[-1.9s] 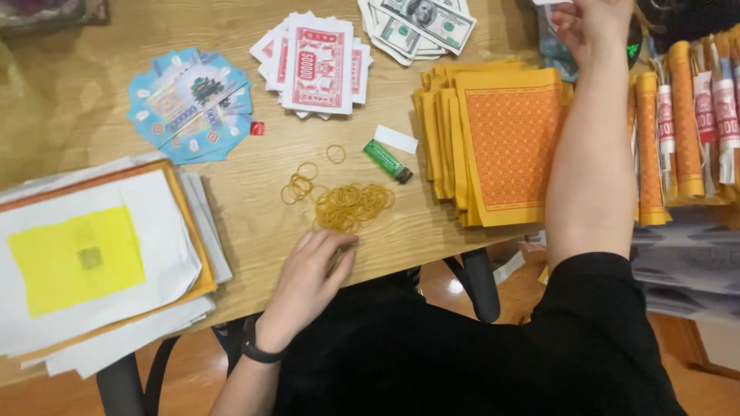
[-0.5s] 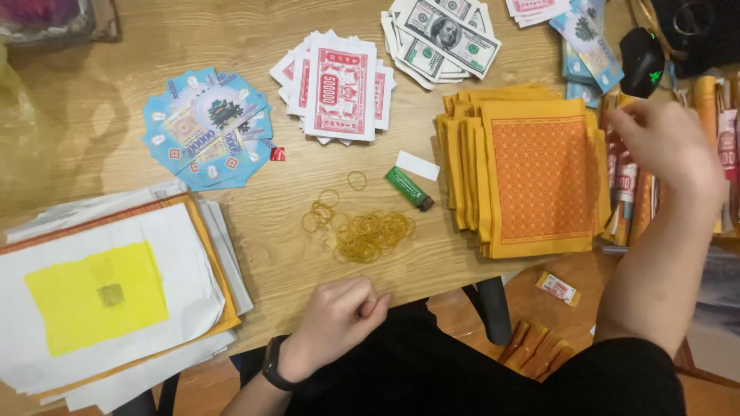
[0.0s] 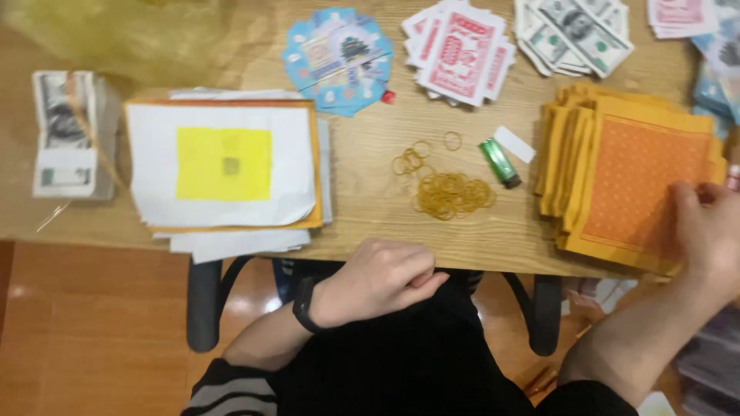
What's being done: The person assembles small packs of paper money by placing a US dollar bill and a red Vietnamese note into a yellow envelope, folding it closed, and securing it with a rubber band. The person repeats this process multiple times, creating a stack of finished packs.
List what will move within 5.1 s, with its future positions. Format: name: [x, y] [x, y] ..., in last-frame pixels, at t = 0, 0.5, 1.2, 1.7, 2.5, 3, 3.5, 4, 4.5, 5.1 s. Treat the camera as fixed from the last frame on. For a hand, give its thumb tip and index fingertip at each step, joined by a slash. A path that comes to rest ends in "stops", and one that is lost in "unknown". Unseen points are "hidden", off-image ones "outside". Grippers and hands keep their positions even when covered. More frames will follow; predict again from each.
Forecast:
orange patterned paper with white and yellow lining sheet: [224, 164] [227, 157] [230, 172] [291, 163] [431, 248] [452, 259] [416, 194] [425, 217] [415, 210] [414, 194]
US hundred-dollar bill: [582, 28] [582, 28] [582, 28] [582, 28] [582, 28] [582, 28] [582, 28] [563, 25] [554, 27] [428, 190]
left hand: [444, 273]/[408, 279] [235, 121]/[236, 88] [235, 124]/[229, 124] [180, 127]/[156, 101] [354, 245]/[384, 245] [442, 249]/[456, 231] [420, 207]/[418, 187] [430, 216]/[431, 195] [417, 205]/[419, 187] [413, 181]/[412, 153]
right hand: [685, 180]/[685, 192] [592, 140]/[600, 123] [292, 144]/[285, 99] [349, 148]/[346, 111] [496, 236]/[481, 233] [491, 190]/[461, 169] [577, 92]/[560, 66] [556, 55]/[582, 1] [579, 14]/[579, 10] [452, 206]/[427, 207]

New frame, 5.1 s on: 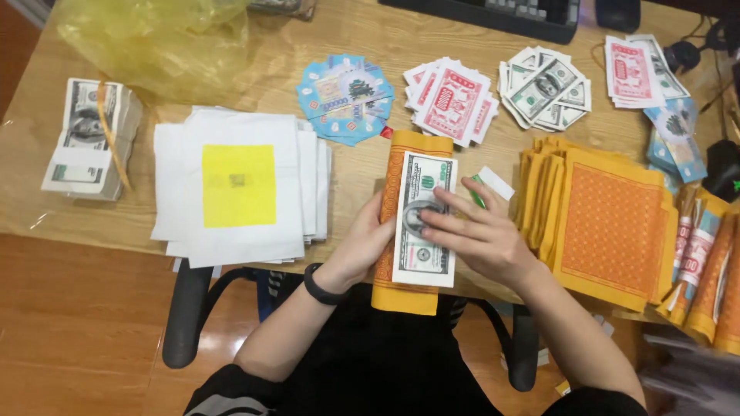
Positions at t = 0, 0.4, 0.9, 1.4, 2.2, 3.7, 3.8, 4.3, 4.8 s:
orange patterned paper with white and yellow lining sheet: [413, 223] [400, 225] [403, 235] [412, 250] [354, 207] [372, 201] [381, 198] [402, 189] [416, 204]
US hundred-dollar bill: [425, 220] [405, 220] [405, 229] [416, 243] [354, 219] [374, 203] [383, 202] [405, 194] [412, 207]
blue banknote: [346, 91] [346, 91] [346, 91] [329, 91] [391, 212] hidden hidden hidden hidden
red Vietnamese note: [452, 103] [452, 103] [452, 103] [452, 103] [452, 103] [516, 83] [506, 107] [475, 188] [484, 212]
left hand: [413, 209]/[412, 185] [382, 195]/[397, 187] [392, 231]/[397, 211] [405, 243]/[413, 215] [351, 213]/[348, 185] [368, 207]/[367, 182] [374, 204]/[372, 179] [401, 198]/[393, 169] [408, 207]/[408, 186]
right hand: [449, 230]/[426, 231] [423, 245]/[396, 243] [363, 95]/[358, 97] [341, 108]/[332, 89] [389, 201]/[376, 196] [518, 88]/[531, 67] [514, 112]/[527, 96] [458, 206]/[467, 182] [472, 226]/[469, 194]

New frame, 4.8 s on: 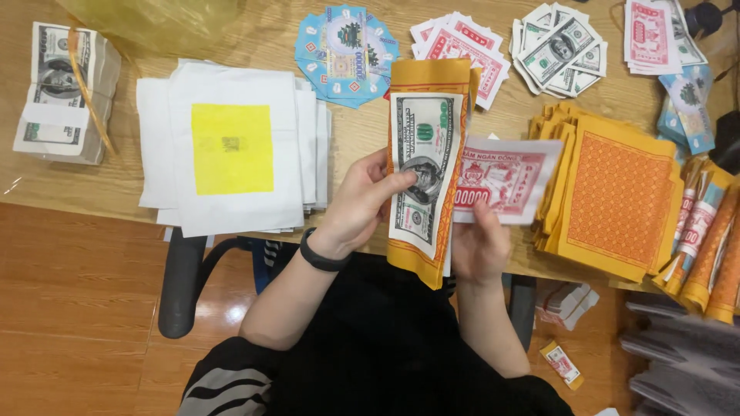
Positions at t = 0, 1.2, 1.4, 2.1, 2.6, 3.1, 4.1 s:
orange patterned paper with white and yellow lining sheet: [428, 171] [420, 162] [420, 159] [398, 150] [429, 187] [388, 167] [433, 213]
US hundred-dollar bill: [422, 174] [424, 159] [425, 159] [402, 147] [429, 194] [393, 175] [431, 215]
red Vietnamese note: [497, 181] [482, 161] [477, 159] [434, 159] [433, 205] [402, 190] [438, 232]
yellow rubber band: hidden hidden hidden hidden hidden [448, 141] [466, 209]
left hand: [419, 175]/[419, 152] [418, 181]/[405, 143] [422, 170]/[403, 140] [410, 167]/[391, 136] [421, 201]/[416, 164] [392, 179]/[384, 161] [436, 210]/[429, 204]
right hand: [485, 196]/[482, 162] [444, 165]/[500, 143] [441, 166]/[498, 142] [413, 227]/[427, 141] [436, 193]/[447, 174] [450, 147]/[454, 144] [437, 210]/[446, 190]

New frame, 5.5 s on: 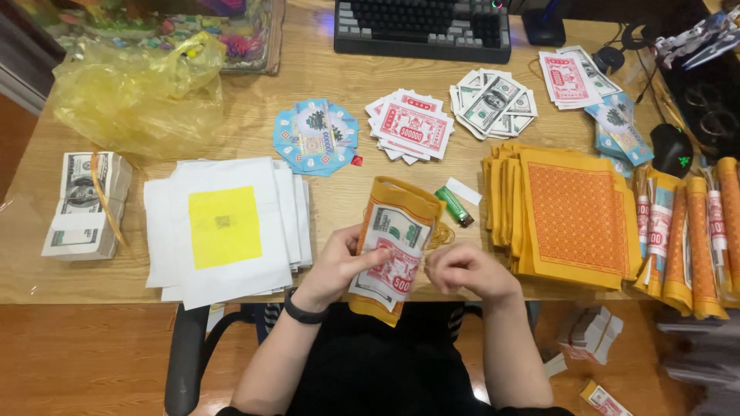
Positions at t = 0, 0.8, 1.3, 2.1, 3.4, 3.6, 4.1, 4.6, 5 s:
orange patterned paper with white and yellow lining sheet: [393, 251] [414, 205] [381, 199] [414, 170] [477, 163] [691, 181] outside outside outside
US hundred-dollar bill: [391, 254] [411, 214] [412, 199] [414, 175] [480, 161] [699, 178] hidden hidden hidden
red Vietnamese note: [392, 267] [412, 223] [410, 184] [410, 186] [489, 168] [708, 174] outside outside outside
yellow rubber band: [425, 266] [411, 226] [411, 211] [410, 187] [482, 174] [698, 180] hidden hidden hidden
left hand: [397, 250]/[389, 244] [396, 232]/[375, 214] [403, 235]/[409, 240] [382, 188]/[371, 154] [382, 214]/[375, 183] [387, 221]/[388, 202] [382, 220]/[390, 214] [397, 229]/[406, 228] [385, 234]/[396, 235]
right hand: [443, 273]/[435, 285] [418, 219]/[429, 219] [412, 208]/[407, 205] [416, 164]/[428, 161] [493, 201]/[497, 180] [680, 211]/[679, 190] outside outside [602, 202]/[606, 225]

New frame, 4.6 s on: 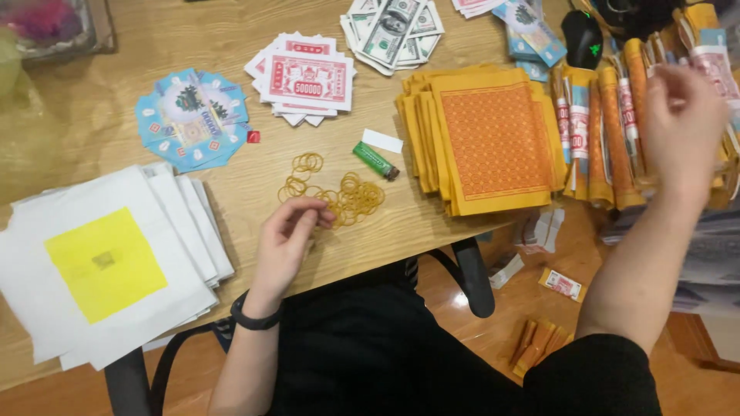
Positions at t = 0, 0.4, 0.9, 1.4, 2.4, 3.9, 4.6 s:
orange patterned paper: [493, 140] [487, 142] [487, 143] [487, 141] [295, 209] [279, 227] [279, 227]
white sheet with yellow square: [105, 263] [105, 263] [105, 263] [105, 263] [105, 263] [78, 268] [290, 209]
left hand: [313, 211]/[323, 206] [301, 221]/[314, 218] [296, 226]/[312, 219] [303, 225]/[318, 221] [244, 229]/[231, 188] [60, 271]/outside [234, 209]/[223, 181]
right hand: [652, 85]/[647, 77] [521, 119]/[528, 142] [506, 132]/[534, 115] [519, 124]/[534, 115] [331, 211]/[340, 186] [101, 284]/[87, 255] [323, 188]/[327, 150]

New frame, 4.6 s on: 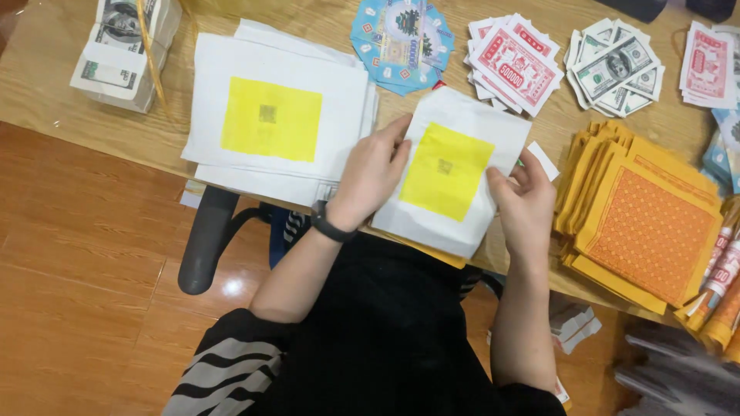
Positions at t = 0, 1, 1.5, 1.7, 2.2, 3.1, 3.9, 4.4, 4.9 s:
orange patterned paper: [449, 191] [449, 191] [446, 180] [447, 179] [547, 133] [548, 226] [476, 203] [414, 150] [436, 159]
white sheet with yellow square: [446, 171] [440, 178] [442, 178] [444, 178] [538, 173] [602, 253] [493, 128] [436, 136] [453, 150]
left hand: [407, 141]/[413, 113] [442, 184]/[446, 176] [438, 183]/[446, 175] [439, 185]/[447, 176] [434, 187]/[431, 162] [430, 222]/[456, 219] [471, 196]/[472, 177] [401, 133]/[404, 124] [420, 153]/[423, 134]
right hand: [487, 172]/[512, 142] [461, 129]/[468, 110] [456, 141]/[457, 111] [460, 144]/[463, 128] [610, 144]/[600, 108] [630, 214]/[603, 219] [477, 173]/[516, 133] [499, 167]/[490, 150] [635, 48]/[627, 58]

